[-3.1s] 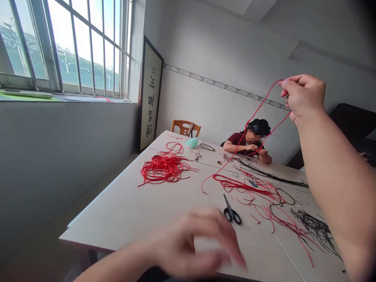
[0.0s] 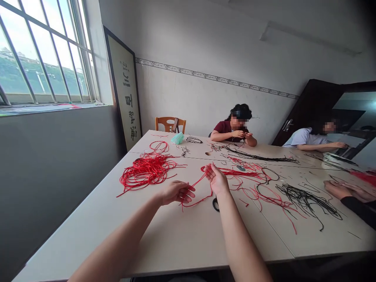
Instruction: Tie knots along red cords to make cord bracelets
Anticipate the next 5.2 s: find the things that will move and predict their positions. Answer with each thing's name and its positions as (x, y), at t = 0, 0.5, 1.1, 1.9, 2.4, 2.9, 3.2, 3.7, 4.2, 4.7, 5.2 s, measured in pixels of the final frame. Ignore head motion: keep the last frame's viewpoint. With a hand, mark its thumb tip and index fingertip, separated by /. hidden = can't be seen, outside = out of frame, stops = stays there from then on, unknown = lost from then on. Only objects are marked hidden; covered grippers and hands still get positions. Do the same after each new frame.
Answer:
long red cord: (195, 188) (197, 190) (192, 194) (186, 200) (184, 201) (187, 200) (187, 198) (188, 198) (189, 197) (184, 199) (185, 200)
short thin red thread: hidden hidden hidden hidden hidden hidden hidden hidden (197, 184) (191, 181) (193, 172)
left hand: (190, 183)/(194, 191) (193, 193)/(194, 196) (185, 206)/(186, 207) (196, 185)/(195, 187) (195, 185)/(193, 188) (193, 182)/(192, 185) (192, 180)/(191, 183) (192, 181)/(191, 183) (195, 185)/(196, 185) (191, 181)/(190, 184) (190, 181)/(190, 183)
right hand: (212, 165)/(210, 164) (219, 164)/(216, 164) (211, 165)/(209, 166) (198, 167)/(194, 170) (197, 168)/(194, 170) (222, 177)/(221, 178) (252, 190)/(251, 190) (249, 183)/(250, 184) (194, 189)/(195, 189) (191, 183)/(190, 184) (195, 181)/(194, 180)

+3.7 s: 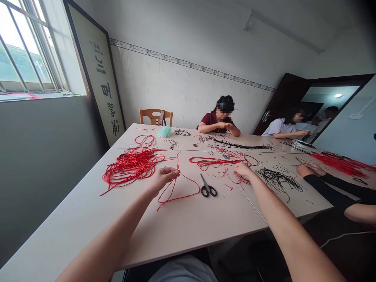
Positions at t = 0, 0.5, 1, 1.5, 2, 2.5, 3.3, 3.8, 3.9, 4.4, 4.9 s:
long red cord: (176, 188) (177, 187) (172, 189) (173, 190) (175, 190) (177, 192) (175, 193) (175, 196) stops
short thin red thread: hidden (184, 174) (178, 172) (180, 163) (179, 172) (178, 175) (180, 175) (177, 174) (178, 176) (176, 173) hidden
right hand: (232, 169)/(233, 170) (182, 179)/(183, 179) (179, 174)/(178, 174) (182, 171)/(182, 171) (181, 170)/(178, 172) (180, 174)/(179, 176) (178, 175)/(177, 177) (178, 177)/(177, 179) (179, 176)/(178, 178) (179, 172)/(178, 175) (167, 176)/(165, 178)

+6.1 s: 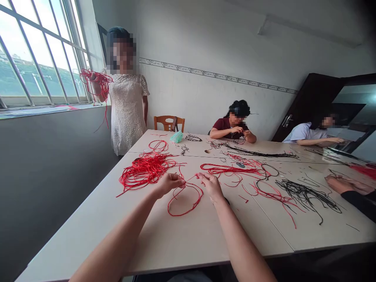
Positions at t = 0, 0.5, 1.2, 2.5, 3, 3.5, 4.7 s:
long red cord: (184, 200) (186, 202) (191, 208) (191, 206) (190, 205) (191, 204) (186, 195)
short thin red thread: (191, 179) (183, 179) (184, 183) (185, 178) stops
left hand: (186, 182)/(185, 185) (184, 175)/(183, 178) (183, 176)/(181, 179) (187, 178)/(185, 181) (188, 177)/(187, 180) (188, 179)/(188, 182) (184, 172)/(185, 173)
right hand: (199, 174)/(195, 175) (186, 180)/(184, 178) (185, 184)/(183, 188) (187, 181)/(187, 180) (190, 178)/(190, 178) (190, 179)/(190, 180) (190, 179)/(190, 182)

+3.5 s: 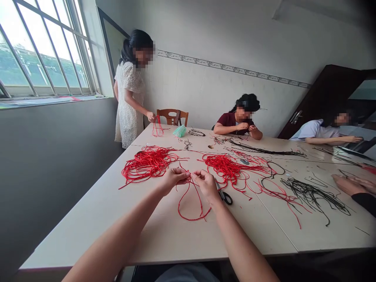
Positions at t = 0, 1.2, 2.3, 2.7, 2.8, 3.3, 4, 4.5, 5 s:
long red cord: (193, 200) (188, 190) (192, 197) (194, 197) (195, 197) (195, 199) (195, 198) (195, 198) (194, 202)
left hand: (191, 174)/(190, 177) (186, 167)/(187, 168) (191, 173)/(195, 171) (194, 175)/(194, 177) (194, 175)/(193, 178) (193, 176)/(192, 179) (192, 174)/(191, 177) (192, 175)/(191, 178) (193, 178)/(191, 182)
right hand: (193, 174)/(192, 176) (192, 175)/(192, 177) (196, 173)/(194, 171) (198, 171)/(197, 169) (197, 172)/(197, 170) (199, 172)/(198, 169) (196, 175)/(195, 172) (196, 175)/(194, 172) (194, 178)/(191, 176)

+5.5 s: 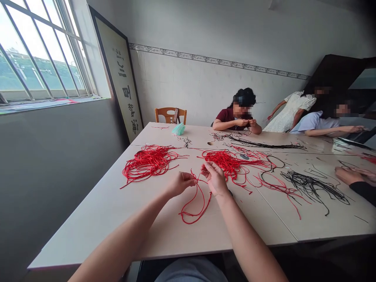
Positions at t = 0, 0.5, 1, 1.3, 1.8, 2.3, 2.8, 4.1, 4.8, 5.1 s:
long red cord: (196, 202) (196, 201) (196, 196) (193, 195) (196, 189) (192, 192) (193, 191) (191, 196) (188, 195) (188, 194)
short thin red thread: (199, 175) (199, 174) (200, 170) (193, 169) (198, 170) (197, 168) (198, 165) (192, 172) (189, 173) (187, 177)
left hand: (198, 181)/(195, 186) (198, 177)/(193, 182) (195, 174)/(196, 179) (193, 170)/(190, 176) (193, 177)/(195, 180) (193, 172)/(195, 173) (190, 169)/(188, 172) (191, 172)/(188, 174) (189, 169)/(188, 170) (188, 167)/(186, 168)
right hand: (206, 165)/(206, 165) (208, 164)/(209, 164) (212, 162)/(212, 162) (196, 170)/(194, 169) (202, 166)/(202, 168) (195, 171)/(198, 170) (206, 165)/(209, 164) (192, 174)/(190, 175) (186, 174)/(187, 173) (186, 177)/(186, 173)

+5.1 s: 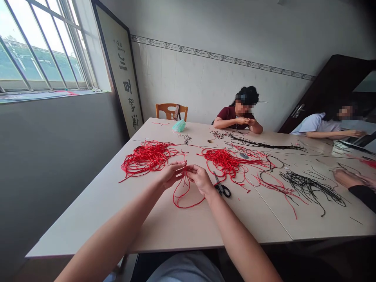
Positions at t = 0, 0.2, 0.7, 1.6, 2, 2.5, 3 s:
short thin red thread: (186, 173) (184, 173) (185, 176) (192, 169) (195, 166) (191, 160) (184, 167)
left hand: (186, 164)/(185, 164) (185, 164)/(183, 163) (184, 163)/(182, 163) (191, 168)/(189, 171) (193, 168)/(190, 172) (186, 164)/(185, 166) (185, 162)/(185, 162)
right hand: (184, 173)/(184, 170) (185, 175)/(183, 172) (185, 180)/(184, 176) (194, 167)/(191, 167) (196, 164)/(194, 164) (201, 164)/(198, 160) (182, 171)/(181, 172)

